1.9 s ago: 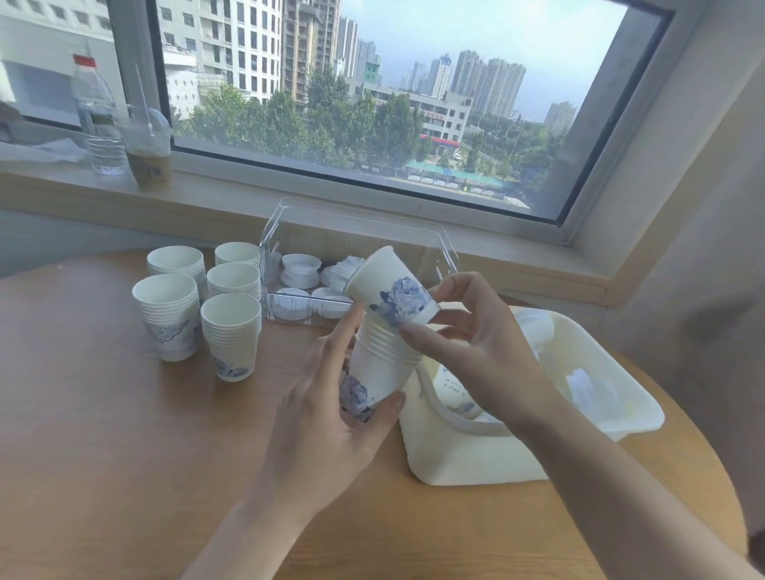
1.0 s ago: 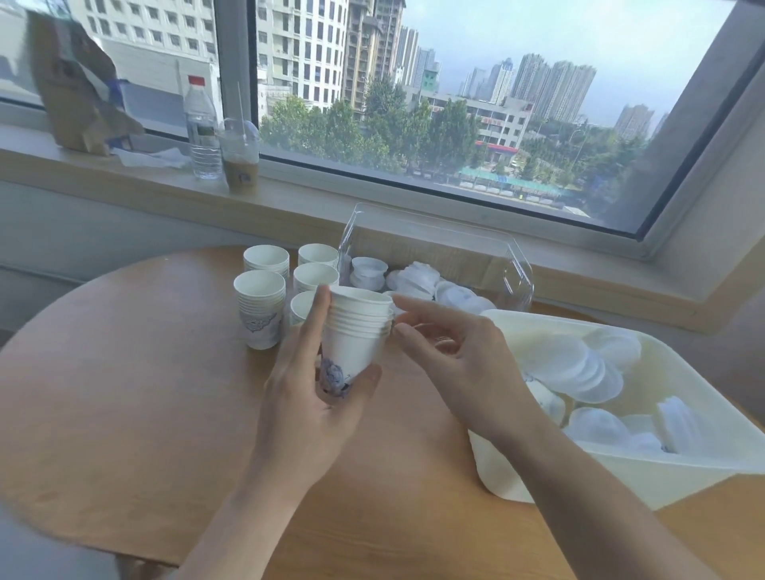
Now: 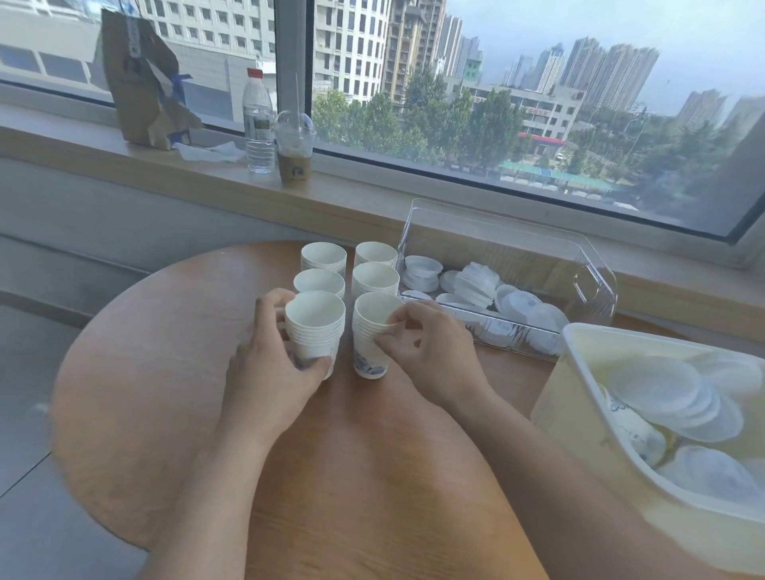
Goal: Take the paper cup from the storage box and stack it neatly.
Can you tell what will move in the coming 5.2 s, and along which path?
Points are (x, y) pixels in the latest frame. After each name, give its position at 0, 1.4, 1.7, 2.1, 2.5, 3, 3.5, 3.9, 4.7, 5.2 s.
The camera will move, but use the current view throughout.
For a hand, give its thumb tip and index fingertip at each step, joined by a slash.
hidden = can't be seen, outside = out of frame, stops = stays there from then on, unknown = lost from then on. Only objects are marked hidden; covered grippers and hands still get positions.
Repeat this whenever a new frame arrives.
stack of blue-patterned paper cups: (314, 337) (331, 345) stops
blue-patterned paper cup: (635, 431) (635, 431) (632, 449) (625, 366) (612, 374) (659, 383) (661, 404) (639, 393) (640, 401) (647, 398)
blue-patterned paper cup: hidden hidden hidden (725, 531) (725, 531) (725, 531) (741, 542) (734, 462) (703, 362) (664, 368)
white plastic storage box: (663, 442) (663, 442) (688, 461) (643, 481) (678, 496) stops
left hand: (327, 363)/(297, 304) (609, 421)/(625, 406) (594, 409)/(594, 413) (518, 344)/(533, 378) (616, 395)/(579, 319) (665, 421)/(628, 328) (654, 445)/(648, 359) (655, 434)/(608, 341) (647, 446)/(625, 347) (649, 438)/(658, 335)
right hand: (378, 336)/(388, 330) (624, 399)/(596, 385) (626, 409)/(606, 406) (666, 369)/(671, 372) (661, 373)/(661, 372) (720, 479)/(704, 454) (723, 510)/(691, 477) (762, 427)/(756, 412) outside/(744, 356) (707, 406)/(685, 384)

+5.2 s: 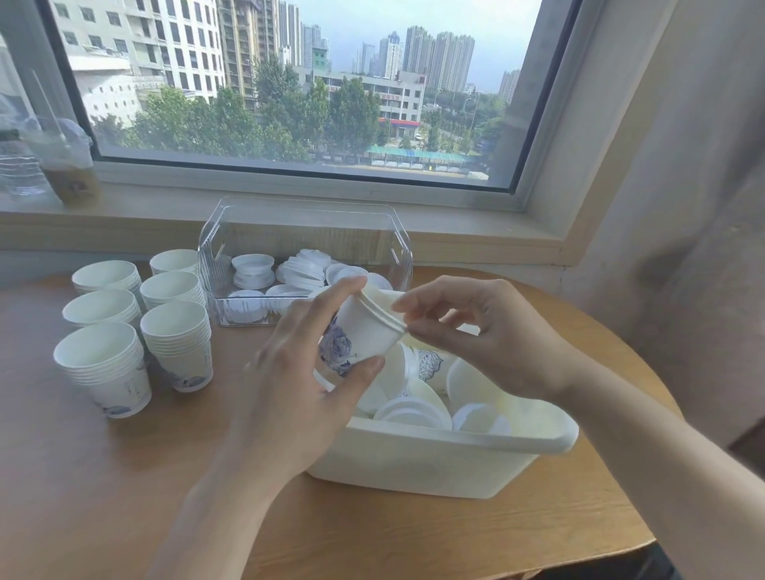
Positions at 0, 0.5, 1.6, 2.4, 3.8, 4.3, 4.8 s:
blue-patterned paper cup: (355, 335) (356, 331) (351, 325) (351, 334) (353, 331) (350, 336) (312, 315)
blue-patterned paper cup: (430, 365) (429, 359) (413, 325) (392, 285) (383, 301) hidden hidden
blue-patterned paper cup: (426, 399) (426, 399) (426, 399) (426, 399) (444, 301) (409, 279) (361, 275)
left hand: (378, 365)/(363, 281) (378, 360)/(358, 279) (374, 357)/(350, 279) (375, 364)/(356, 280) (375, 363)/(363, 281) (378, 364)/(365, 277) (354, 340)/(320, 248)
right hand: (416, 327)/(401, 314) (408, 365)/(395, 333) (428, 334)/(443, 323) (422, 305)/(435, 298) (476, 289)/(465, 292) (449, 267)/(431, 271) (392, 259)/(364, 261)

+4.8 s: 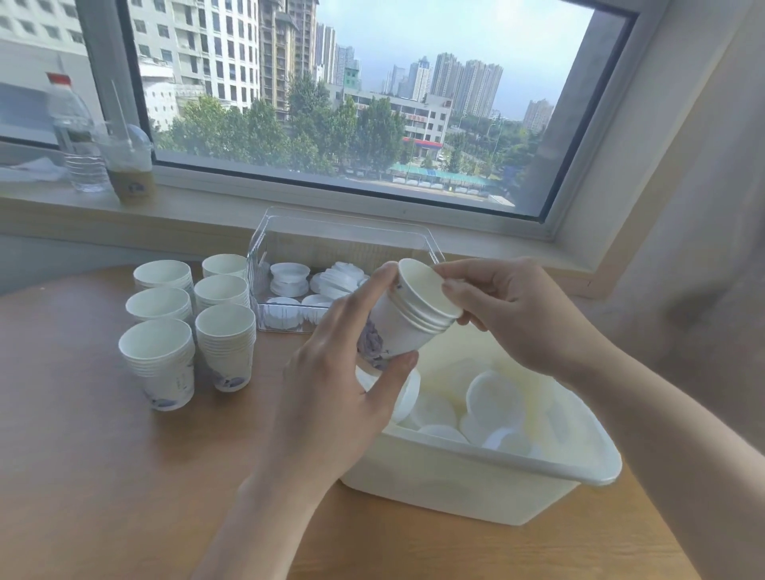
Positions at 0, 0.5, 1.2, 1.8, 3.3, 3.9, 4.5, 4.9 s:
blue-patterned paper cup: (392, 331) (294, 306) (158, 301) (149, 351) hidden hidden hidden hidden
blue-patterned paper cup: (423, 295) (306, 267) (163, 264) (141, 320) hidden hidden hidden hidden
white plastic storage box: (472, 421) (472, 421) (472, 421) (472, 421) (452, 401) (471, 411) (483, 386) (515, 371)
pile of translucent plastic lids: (466, 415) (466, 415) (466, 415) hidden (400, 423) (408, 437) (493, 270) (493, 270)
left hand: (409, 357)/(388, 267) (312, 327)/(276, 249) (184, 353)/(94, 290) (179, 365)/(124, 303) (365, 462)/(358, 387) (404, 502)/(398, 418) (434, 442)/(432, 381) (483, 378)/(470, 339)
right hand: (448, 282)/(424, 282) (294, 290)/(308, 242) (157, 293)/(174, 251) (133, 349)/(150, 294) (443, 447)/(429, 363) (441, 427)/(412, 382) (523, 402)/(506, 364) (562, 414)/(523, 389)

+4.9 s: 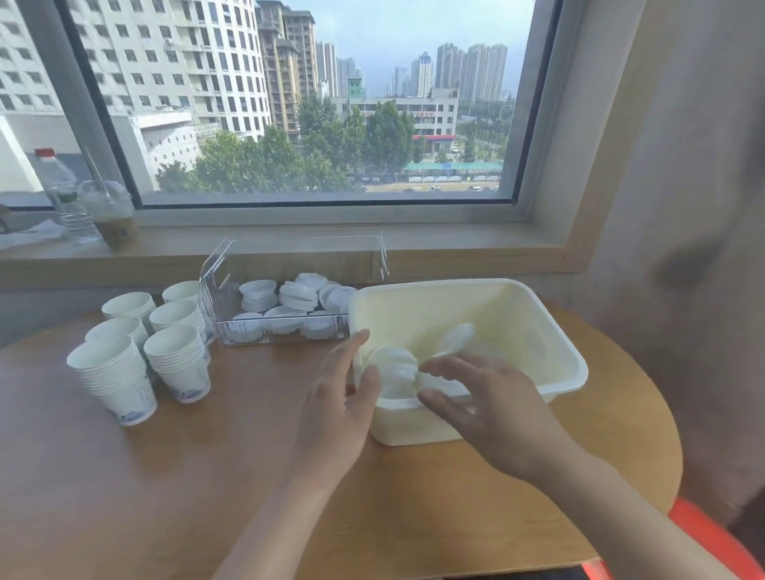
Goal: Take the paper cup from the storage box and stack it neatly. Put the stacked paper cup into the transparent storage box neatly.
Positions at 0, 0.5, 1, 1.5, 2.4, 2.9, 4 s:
white plastic storage box: (460, 356) (483, 329) (480, 287) (467, 271) stops
transparent storage box: (295, 293) (295, 293) (295, 293) (295, 288) (314, 283) stops
bunch of white plastic lids: (295, 306) (295, 306) (295, 306) (295, 306) (295, 306) (311, 298) (313, 283)
left hand: (371, 365)/(370, 331) (404, 310)/(396, 290) (396, 293)/(374, 264) (392, 282)/(385, 255) (322, 290)/(309, 265) (253, 312)/(216, 284) (242, 301)/(219, 267)
right hand: (425, 391)/(417, 372) (457, 327)/(458, 351) (461, 275)/(466, 299) (446, 256)/(451, 279) (389, 262)/(392, 252) (273, 304)/(274, 281) (296, 278)/(298, 252)

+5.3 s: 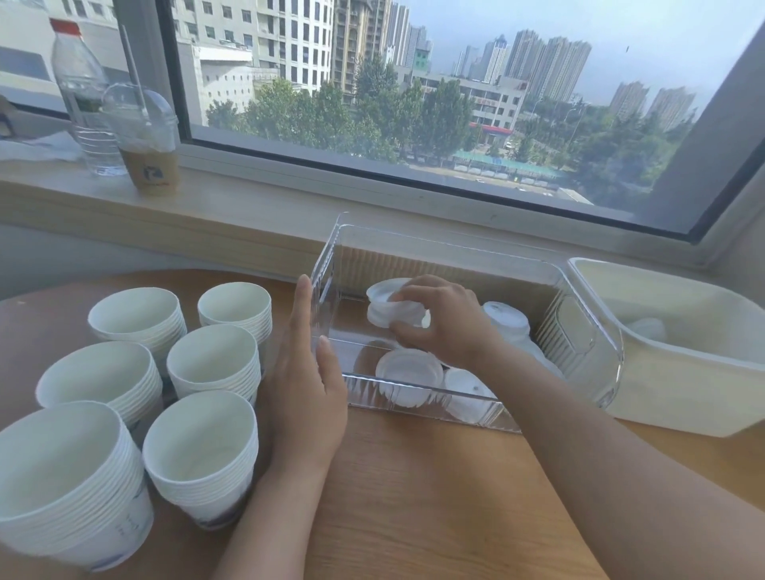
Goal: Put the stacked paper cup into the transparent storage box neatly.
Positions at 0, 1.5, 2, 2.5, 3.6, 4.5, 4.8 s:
stack of blue-patterned paper cups: (72, 490) (72, 490) (72, 490) (72, 490) (215, 434) (323, 391) (324, 389)
stack of blue-patterned paper cups: (203, 459) (203, 459) (203, 459) (203, 459) (340, 402) (367, 285) (362, 281)
bunch of white plastic lids: (448, 344) (490, 351) (477, 366) stops
left hand: (325, 336)/(307, 276) (329, 345)/(297, 284) (352, 444)/(330, 382) (97, 576)/(48, 505) (257, 469)/(142, 365) (348, 419)/(281, 335) (350, 417)/(282, 333)
right hand: (393, 323)/(392, 301) (518, 326)/(501, 308) (444, 363)/(441, 329) (211, 491)/(250, 371) (324, 443)/(363, 328) (357, 292)/(392, 249) (353, 288)/(385, 248)

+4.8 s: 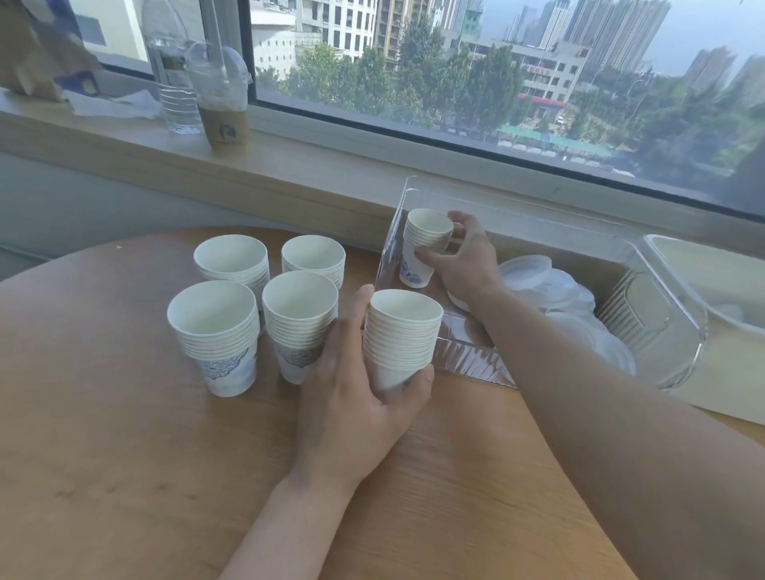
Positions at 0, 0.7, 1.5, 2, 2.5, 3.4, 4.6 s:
stack of blue-patterned paper cups: (399, 341) (401, 342) (424, 346) (466, 295) (482, 236) (466, 250) (484, 248)
left hand: (426, 368)/(364, 285) (428, 369)/(367, 286) (445, 372)/(405, 293) (425, 360)/(403, 310) (411, 369)/(370, 292) (416, 370)/(377, 292) (240, 336)/(181, 295)
right hand: (416, 252)/(450, 214) (424, 245)/(461, 207) (414, 356)/(431, 287) (472, 291)/(490, 240) (466, 242)/(507, 200) (450, 246)/(490, 208) (319, 355)/(351, 294)

